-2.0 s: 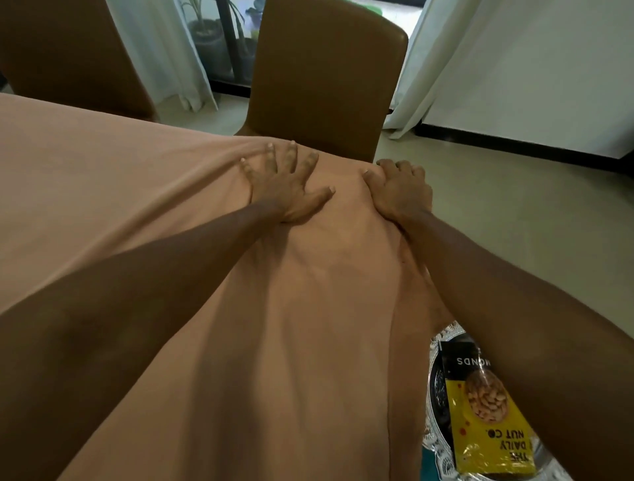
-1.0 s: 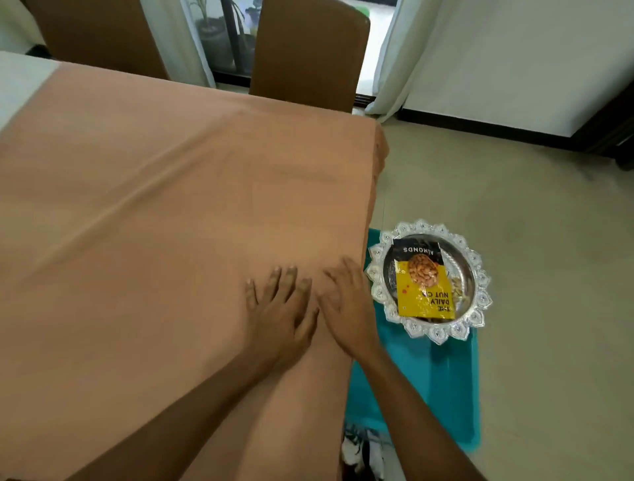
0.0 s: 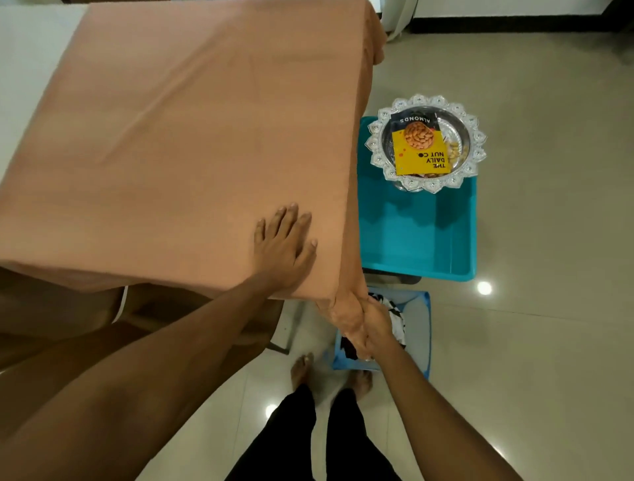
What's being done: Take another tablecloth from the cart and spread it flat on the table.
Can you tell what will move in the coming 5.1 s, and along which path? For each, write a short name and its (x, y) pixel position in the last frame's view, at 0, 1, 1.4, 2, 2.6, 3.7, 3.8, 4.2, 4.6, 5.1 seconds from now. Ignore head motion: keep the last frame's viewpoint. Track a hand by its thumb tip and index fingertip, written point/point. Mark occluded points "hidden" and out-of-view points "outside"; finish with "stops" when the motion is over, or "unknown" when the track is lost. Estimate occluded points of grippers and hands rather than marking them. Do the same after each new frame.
peach-brown tablecloth: (203, 149) (169, 147) (154, 153) (139, 146) (182, 119) (251, 88) (258, 88) (278, 86) (264, 82) (240, 78)
left hand: (311, 240)/(305, 213) (255, 208)/(238, 210) (219, 207)/(222, 213) (185, 197)/(178, 190) (209, 112)/(192, 109) (276, 20)/(257, 8) (296, 22)/outside outside outside (270, 0)/outside
right hand: (353, 300)/(345, 298) (287, 254)/(296, 234) (282, 245)/(298, 231) (266, 207)/(282, 196) (302, 95)/(312, 99) (327, 36)/(335, 35) (330, 30)/(337, 20) (335, 33)/(342, 14) (322, 16)/(336, 5) (304, 11)/(315, 4)

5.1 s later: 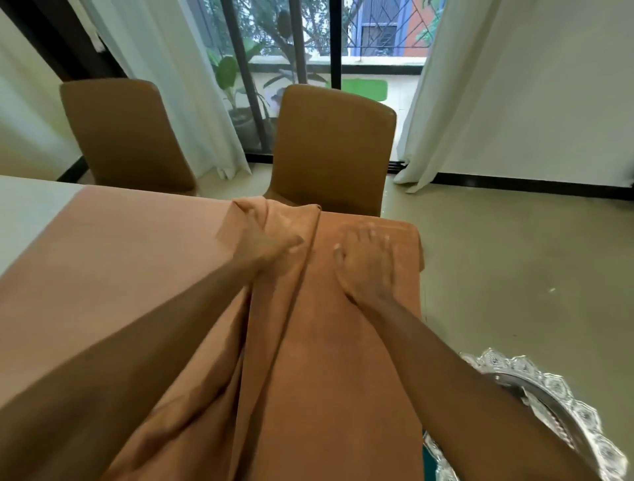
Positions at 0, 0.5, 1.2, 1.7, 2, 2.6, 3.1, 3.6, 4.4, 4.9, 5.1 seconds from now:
peach-brown tablecloth: (243, 322) (218, 326) (164, 385) outside outside outside outside outside outside outside outside
left hand: (298, 232)/(259, 215) (157, 220)/(152, 211) (190, 427)/(169, 352) outside/(13, 474) outside outside outside outside outside outside outside
right hand: (341, 244)/(354, 228) (305, 256)/(324, 229) (237, 322)/(245, 296) outside outside outside outside outside outside outside outside

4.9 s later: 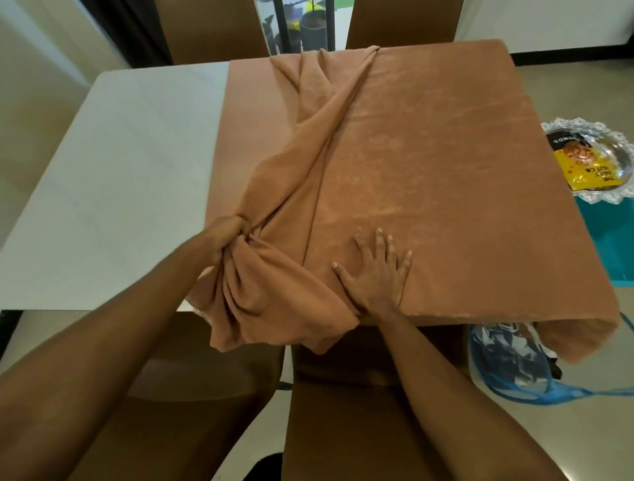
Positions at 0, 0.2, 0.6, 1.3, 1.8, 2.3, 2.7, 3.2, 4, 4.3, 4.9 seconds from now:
peach-brown tablecloth: (371, 183) (358, 189) (337, 188) (291, 195) (269, 198) (215, 205) (122, 210) (75, 203) (157, 170) (150, 163) (138, 136)
left hand: (246, 240)/(249, 237) (254, 224)/(250, 227) (289, 267)/(273, 236) (152, 246)/(143, 227) (91, 259)/(72, 245) (51, 235)/(67, 239) outside outside (96, 168)/(106, 176) (88, 144)/(106, 153) (60, 109)/(67, 108)
right hand: (336, 262)/(359, 235) (331, 256)/(349, 241) (310, 259)/(319, 238) (222, 266)/(240, 247) (227, 267)/(247, 244) (150, 259)/(172, 240) (152, 251)/(182, 241) (90, 238)/(115, 232) (111, 134)/(150, 134) (122, 126)/(157, 132) (125, 114)/(147, 122)

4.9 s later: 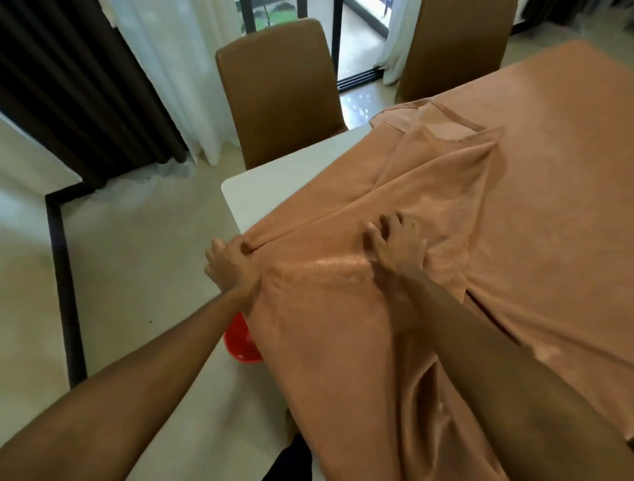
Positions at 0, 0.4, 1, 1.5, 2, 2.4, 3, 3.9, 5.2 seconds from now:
peach-brown tablecloth: (461, 243) (456, 237) (424, 223) (425, 217) (419, 219) (423, 220) (440, 226) (412, 201) (419, 204)
left hand: (241, 254)/(247, 249) (315, 236)/(314, 221) (268, 206)/(246, 188) (291, 202)/(289, 185) (248, 189)/(227, 186) (278, 208)/(268, 191) (300, 233)/(293, 209) (282, 175)/(262, 158) (281, 175)/(263, 162)
right hand: (372, 224)/(383, 222) (329, 250)/(336, 249) (319, 202)/(333, 196) (316, 202)/(326, 194) (264, 204)/(270, 191) (296, 224)/(315, 206) (332, 251)/(347, 234) (297, 188)/(311, 171) (359, 188)/(372, 181)

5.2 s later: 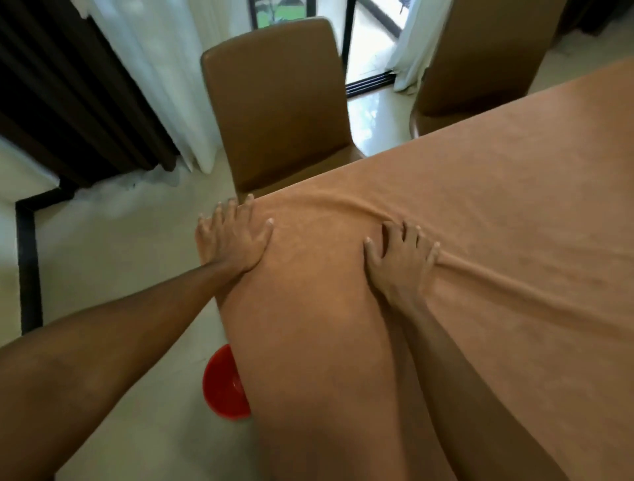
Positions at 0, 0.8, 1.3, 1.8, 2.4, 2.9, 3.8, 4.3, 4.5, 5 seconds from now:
peach-brown tablecloth: (446, 268) (555, 274) (578, 260) (593, 241) (571, 236) (573, 232) (531, 228) (521, 246) (531, 286) (546, 359)
left hand: (269, 220)/(248, 199) (461, 219)/(465, 195) (499, 224)/(510, 208) (524, 179)/(519, 157) (549, 184)/(556, 169) (552, 143)/(538, 123) (458, 173)/(469, 151) (385, 201)/(388, 175) (352, 242)/(353, 212) (301, 391)/(304, 341)

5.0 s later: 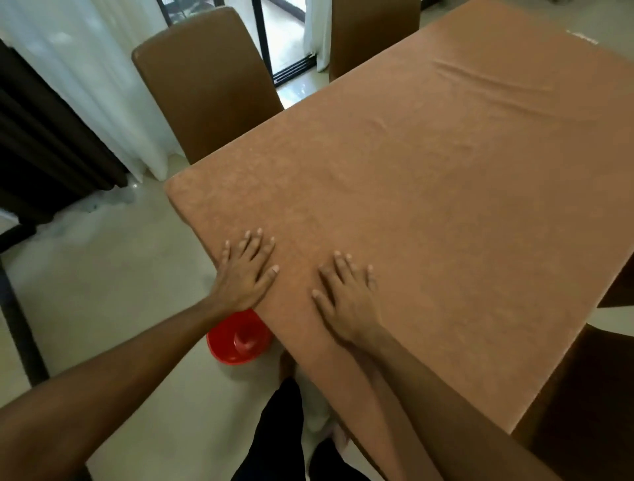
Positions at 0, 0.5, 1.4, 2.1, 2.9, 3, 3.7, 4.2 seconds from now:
peach-brown tablecloth: (426, 188) (422, 211) (490, 243) (502, 228) (585, 189) (597, 184) (583, 130) (601, 108)
left hand: (275, 267)/(271, 239) (330, 295)/(334, 266) (462, 377)/(447, 342) (491, 374)/(476, 363) (600, 298)/(566, 280) (609, 285)/(577, 272) (619, 184)/(597, 175) outside/(625, 119)
right hand: (317, 291)/(324, 269) (314, 387)/(317, 353) (449, 450)/(465, 403) (503, 369)/(482, 337) outside/(623, 256) outside/(632, 267) outside outside

